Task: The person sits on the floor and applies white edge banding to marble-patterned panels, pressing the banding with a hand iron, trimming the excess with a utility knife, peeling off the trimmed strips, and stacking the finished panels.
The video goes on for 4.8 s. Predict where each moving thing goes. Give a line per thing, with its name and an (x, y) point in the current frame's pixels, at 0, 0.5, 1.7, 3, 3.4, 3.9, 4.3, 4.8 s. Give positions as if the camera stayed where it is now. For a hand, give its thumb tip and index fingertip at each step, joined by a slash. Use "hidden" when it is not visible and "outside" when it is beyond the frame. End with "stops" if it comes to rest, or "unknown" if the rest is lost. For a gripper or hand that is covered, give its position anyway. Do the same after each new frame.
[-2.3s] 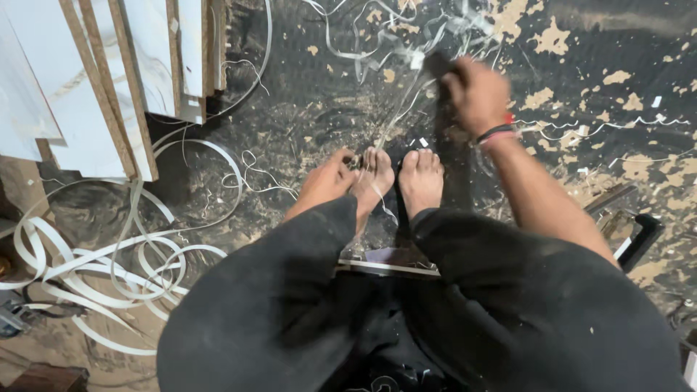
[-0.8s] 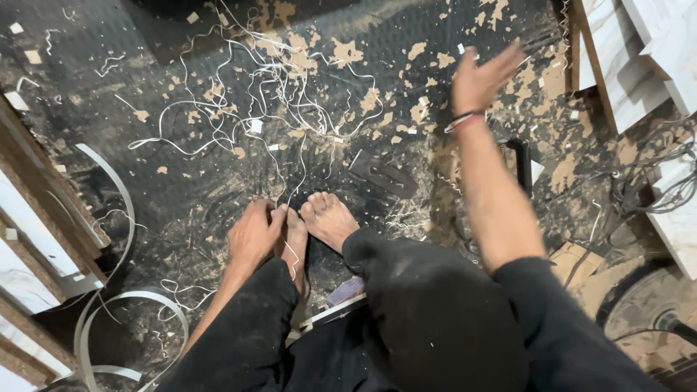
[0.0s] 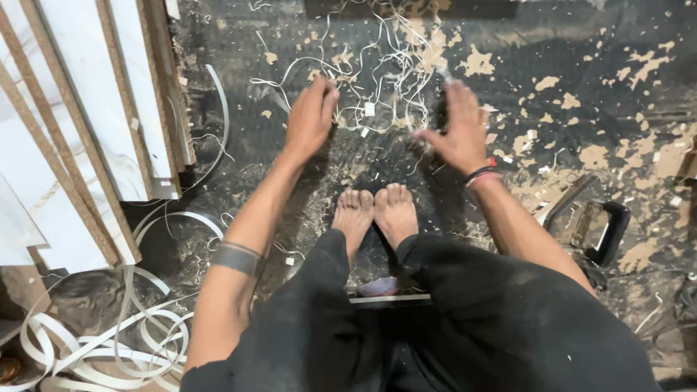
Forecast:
bunch of thin white trimmings: (387, 71) (385, 88) (396, 62) (388, 90) (408, 83) (394, 88) (401, 105) (409, 99)
left hand: (340, 98)/(336, 95) (357, 102)/(343, 71) (401, 89)/(403, 68) (380, 119)/(376, 95) (414, 110)/(423, 111) (407, 131)/(400, 135) (411, 131)/(413, 109) (414, 121)/(406, 111)
right hand: (418, 132)/(453, 84) (398, 67)/(418, 23) (397, 131)/(398, 81) (418, 142)/(418, 134) (442, 148)/(433, 124) (421, 164)/(416, 130) (420, 169)/(419, 161) (414, 162)/(416, 160)

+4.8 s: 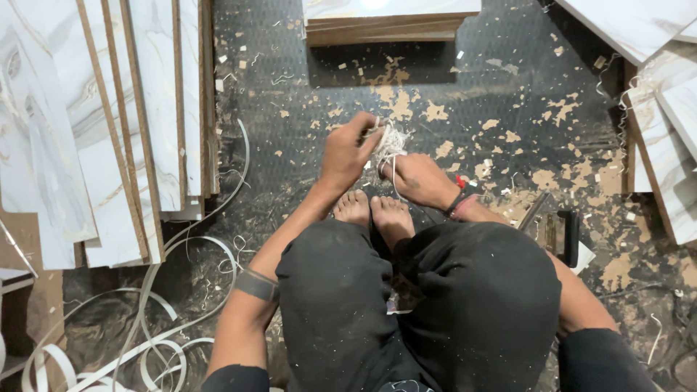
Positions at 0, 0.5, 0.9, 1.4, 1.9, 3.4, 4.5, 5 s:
bunch of thin white trimmings: (389, 144) (394, 153) (398, 157) (392, 139) (408, 153) (400, 152) (402, 148) (363, 126)
left hand: (382, 134)/(376, 127) (389, 138)/(388, 134) (386, 161)/(385, 158) (381, 139)/(377, 137) (394, 151)/(402, 141) (389, 150)/(394, 149) (390, 153)/(396, 150) (364, 135)/(359, 132)
right hand: (388, 170)/(390, 171) (391, 170)/(393, 167) (403, 140)/(407, 140) (393, 155)/(398, 160) (404, 147)/(400, 152) (422, 136)/(406, 109) (405, 152)/(396, 157) (391, 152)/(398, 151)

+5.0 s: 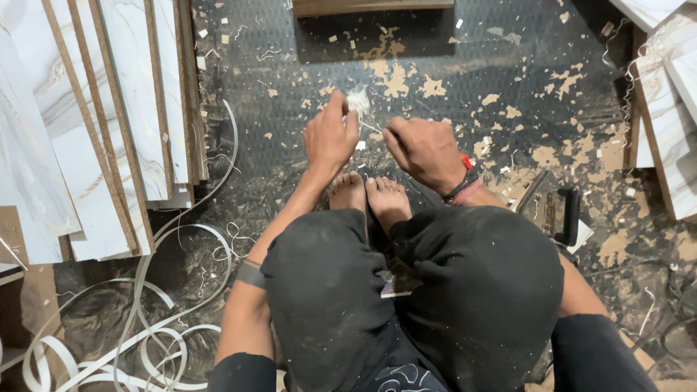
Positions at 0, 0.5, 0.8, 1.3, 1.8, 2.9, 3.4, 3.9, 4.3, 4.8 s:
bunch of thin white trimmings: (357, 105) (382, 116) (383, 120) (380, 132) (384, 120) hidden hidden hidden hidden hidden
long white edge banding strip: (235, 149) (235, 149) (235, 149) (235, 149) (235, 149) (235, 149) (235, 149) (235, 149) (230, 207) (263, 139)
left hand: (358, 114)/(352, 111) (376, 126)/(376, 125) (374, 120)/(373, 122) (365, 130)/(361, 126) (379, 128)/(379, 124) (375, 168)/(376, 161) (376, 180)/(377, 172) (306, 149)/(302, 137) (285, 177)/(286, 171) (297, 112)/(296, 110)
right hand: (387, 132)/(394, 131) (403, 129)/(397, 128) (398, 134)/(392, 107) (397, 130)/(394, 129) (394, 133)/(392, 134) (416, 175)/(416, 156) (363, 106)/(369, 84) (415, 193)/(424, 176) (430, 207)/(439, 200) (445, 66)/(451, 60)

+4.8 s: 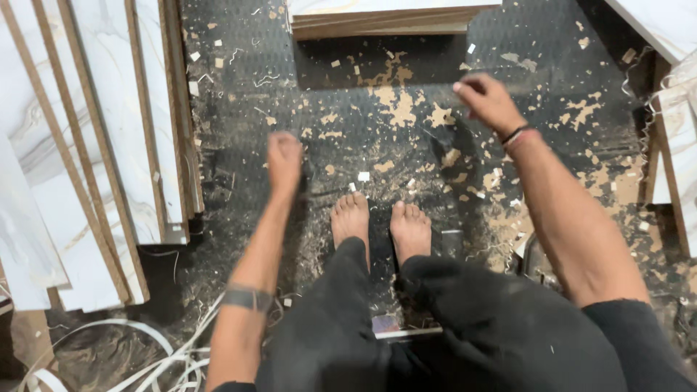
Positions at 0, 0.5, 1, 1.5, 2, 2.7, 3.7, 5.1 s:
long white edge banding strip: (261, 171) (298, 96) (324, 129) (336, 167) (332, 168) (335, 164) (367, 220) (355, 202)
stack of small marble-patterned panels: (387, 15) outside (402, 25) (406, 89) (407, 82) (400, 80) (400, 94) (400, 94)
small marble-patterned panel: (392, 4) outside (405, 20) (410, 87) (411, 80) (402, 72) (410, 110) (418, 249)
left hand: (297, 139)/(296, 137) (274, 7)/(287, 1) (289, 72)/(294, 63) (295, 129)/(300, 116) (291, 118)/(301, 107) (308, 136)/(303, 125) (355, 222)/(358, 210) (382, 169)/(375, 141)
right hand: (455, 94)/(461, 85) (442, 52)/(451, 14) (449, 101)/(463, 72) (453, 139)/(464, 129) (444, 141)/(454, 130) (463, 131)/(468, 116) (462, 153)/(450, 121) (454, 151)/(463, 131)

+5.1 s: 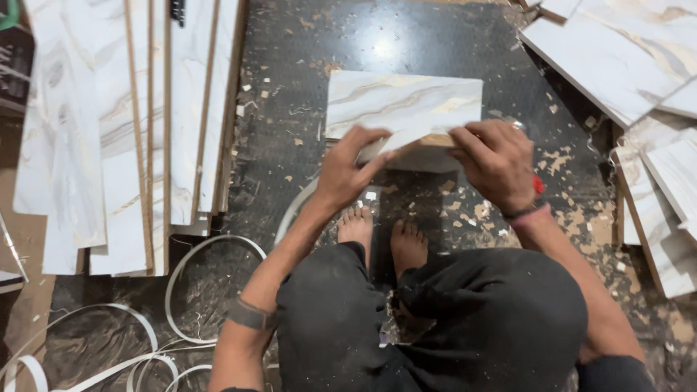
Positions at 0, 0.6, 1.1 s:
long white edge banding strip: (376, 147) (437, 128) (461, 125)
small marble-patterned panel: (419, 149) (436, 147) (449, 146)
left hand: (392, 154)/(389, 135) (433, 139)/(431, 121) (419, 133)/(423, 119)
right hand: (447, 151)/(454, 133) (455, 136)/(456, 127) (504, 136)/(507, 124)

